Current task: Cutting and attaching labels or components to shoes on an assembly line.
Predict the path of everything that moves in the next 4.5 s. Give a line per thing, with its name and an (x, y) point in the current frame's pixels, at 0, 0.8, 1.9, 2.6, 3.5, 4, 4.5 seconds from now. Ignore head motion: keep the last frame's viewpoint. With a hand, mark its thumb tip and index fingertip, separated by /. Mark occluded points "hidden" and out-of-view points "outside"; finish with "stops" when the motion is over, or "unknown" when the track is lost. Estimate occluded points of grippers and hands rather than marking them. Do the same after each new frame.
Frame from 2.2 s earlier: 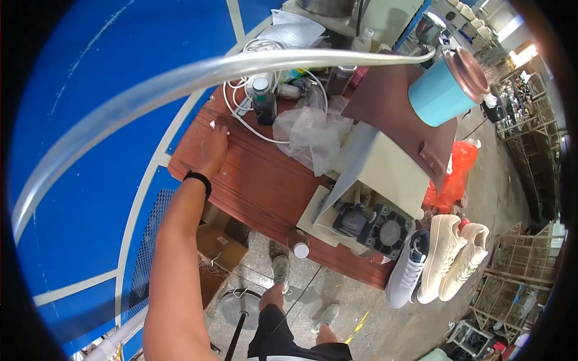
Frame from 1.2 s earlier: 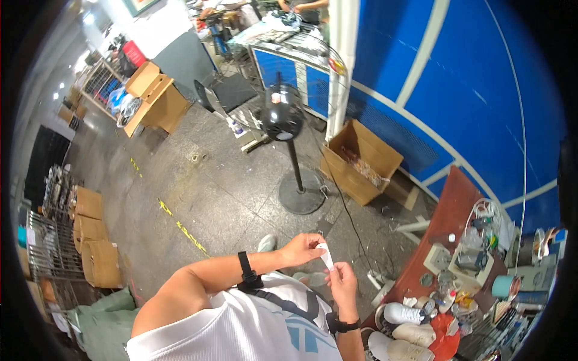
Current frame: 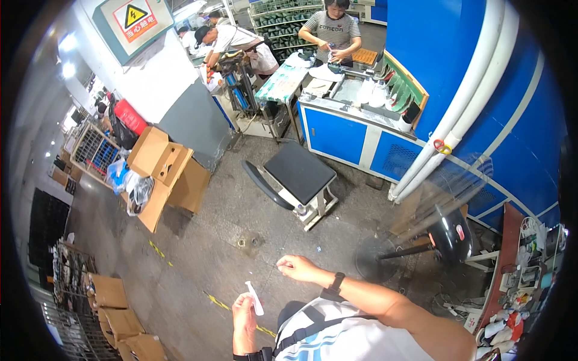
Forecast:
white label strip: (255, 298) (267, 175) (285, 156) (249, 159) (218, 185) (182, 147) (197, 108)
red and yellow scissors: (442, 146) (442, 146) (452, 162) (405, 137) (243, 133) (200, 126) (195, 102)
left hand: (252, 296)/(254, 297) (264, 175)/(265, 172) (287, 156)/(288, 157) (252, 162)/(251, 163) (217, 190)/(217, 188) (182, 153)/(183, 152) (198, 110)/(199, 110)
right hand: (281, 270)/(280, 267) (401, 156)/(399, 158) (461, 168)/(459, 169) (419, 142)/(411, 141) (253, 144)/(253, 144) (212, 140)/(214, 138) (199, 117)/(200, 118)

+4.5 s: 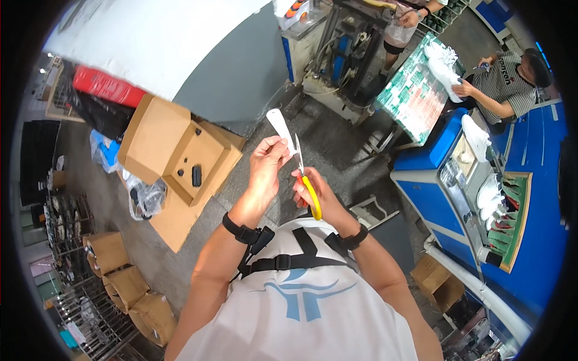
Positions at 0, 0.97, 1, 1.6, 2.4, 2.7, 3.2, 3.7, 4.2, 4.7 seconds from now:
white label strip: (281, 130) (323, 52) (322, 49) (304, 41) (297, 48) (288, 50) (285, 47) (287, 45) (284, 54) (314, 51)
red and yellow scissors: (305, 179) (340, 62) (338, 58) (333, 35) (329, 24) (326, 28) (328, 41) (328, 44) (331, 47) (346, 54)
left hand: (283, 140)/(284, 140) (324, 58)/(323, 60) (323, 56)/(323, 58) (310, 45)/(309, 48) (315, 50)/(312, 49) (300, 50)/(303, 52) (295, 47)/(298, 50) (296, 45)/(298, 49) (295, 54)/(298, 57) (309, 61)/(312, 64)
right hand: (295, 189)/(293, 177) (332, 80)/(328, 82) (331, 77)/(327, 79) (325, 52)/(325, 55) (315, 46)/(316, 38) (317, 49)/(317, 45) (324, 60)/(324, 61) (325, 63)/(325, 63) (326, 64)/(329, 66) (341, 72)/(339, 71)

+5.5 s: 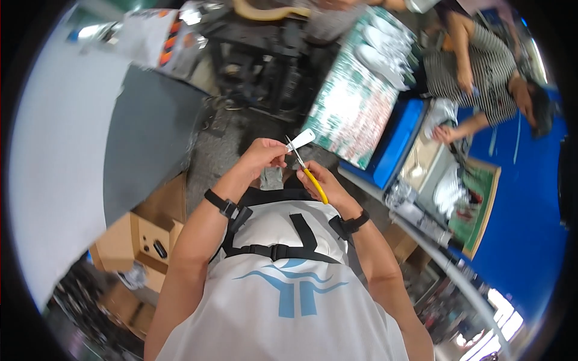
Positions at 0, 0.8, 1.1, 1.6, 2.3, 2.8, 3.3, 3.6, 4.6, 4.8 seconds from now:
white label strip: (301, 140) (335, 129) (322, 125) (329, 101) (319, 26) (298, 1) outside outside (301, 5) (292, 5)
red and yellow scissors: (309, 173) (349, 150) (351, 144) (373, 122) (362, 127) stops
left hand: (285, 150)/(288, 153) (327, 133)/(325, 137) (323, 125)/(321, 126) (334, 105)/(333, 104) (315, 23)/(310, 25) outside/(226, 3) (219, 4)/(223, 6) outside/(227, 1) outside outside
right hand: (297, 174)/(299, 177) (339, 148)/(340, 155) (348, 146)/(353, 137) (353, 125)/(354, 115) (323, 29)/(321, 33) (307, 2)/(310, 5) outside outside/(301, 1) (308, 5)/(308, 10) (299, 5)/(303, 11)

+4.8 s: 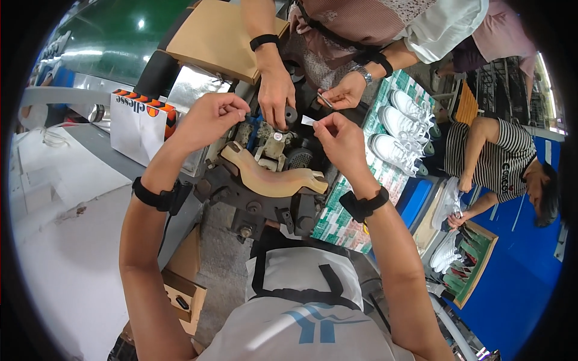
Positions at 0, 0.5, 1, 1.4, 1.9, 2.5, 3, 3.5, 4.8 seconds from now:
white label strip: (308, 120) (291, 113) (295, 121) (298, 123) (301, 116) (299, 121) (296, 121) stops
left hand: (242, 113)/(246, 113) (272, 122)/(281, 107) (286, 122)/(288, 115) (290, 126)/(288, 121) (279, 120)/(282, 111) (285, 122)/(289, 116) (288, 119)/(288, 115) (283, 121)/(286, 116) (254, 120)/(256, 113)
right hand: (317, 123)/(321, 128) (298, 115)/(304, 123) (294, 125)/(298, 120) (296, 126)/(298, 119) (301, 120)/(303, 114) (297, 123)/(299, 118) (296, 124)/(298, 119) (295, 123)/(296, 118) (295, 121)/(299, 122)

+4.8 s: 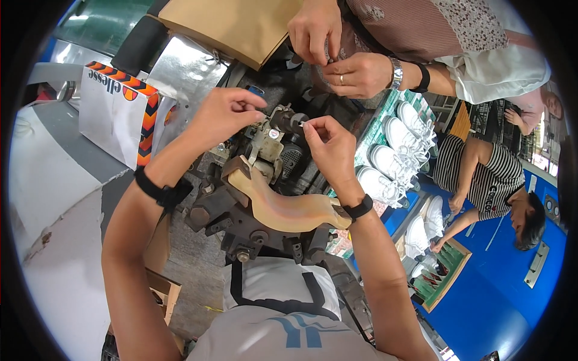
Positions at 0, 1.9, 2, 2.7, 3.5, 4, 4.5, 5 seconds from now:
red and yellow scissors: hidden (368, 230) (368, 229) (325, 253) (326, 330) (348, 326) (357, 323) (357, 327)
left hand: (256, 118)/(259, 108) (198, 266)/(199, 265) (200, 269)/(200, 267) (213, 244)/(213, 237) (292, 265)/(291, 256) (309, 229)/(315, 208) (305, 235)/(314, 212) (287, 219)/(296, 192)
right hand: (305, 126)/(309, 127) (351, 230)/(357, 226) (350, 230)/(357, 225) (314, 252)/(309, 252) (320, 323)/(320, 320) (344, 322)/(343, 319) (354, 320)/(353, 318) (354, 323)/(352, 321)

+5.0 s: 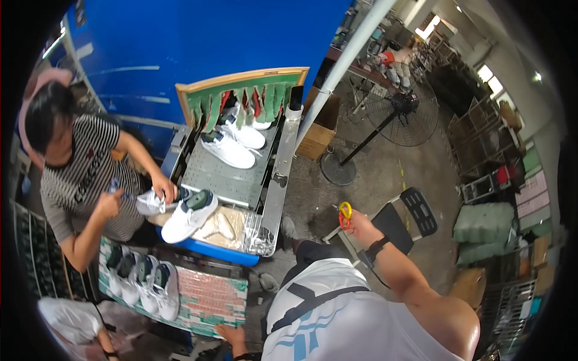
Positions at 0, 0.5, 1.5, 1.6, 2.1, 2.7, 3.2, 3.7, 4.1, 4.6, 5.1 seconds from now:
red and yellow scissors: (344, 215) (352, 94) (331, 88) stops
white sneaker with green last: (229, 151) (229, 151) (229, 151) (226, 152) (255, 167) (269, 186) (272, 186) (273, 192) (276, 192) (278, 203) (266, 192)
white sneaker with green last: (244, 132) (244, 132) (244, 132) (244, 132) (240, 136) (292, 135) (300, 142) (288, 142) stops
cream-colored cleaning lump: (225, 227) (225, 227) (225, 227) (225, 227) (225, 227) (225, 227) (225, 227) (225, 227) (225, 227) (224, 224) (212, 238)
left hand: (241, 327)/(217, 327) (242, 295)/(236, 298) (236, 165)/(214, 173) (232, 154)/(211, 161) (264, 174)/(249, 180) (287, 209)/(266, 191) (289, 212)/(265, 194) (293, 209)/(268, 190) (297, 206)/(266, 193) (233, 236)/(220, 225) (221, 246)/(219, 253)
right hand: (345, 207)/(342, 212) (351, 94)/(349, 95) (308, 147)/(305, 148) (293, 153)/(289, 151) (232, 141)/(234, 125) (299, 137)/(291, 133) (301, 143)/(303, 137) (293, 144)/(294, 144) (291, 176)/(278, 192) (291, 174)/(285, 192) (287, 201)/(280, 197)

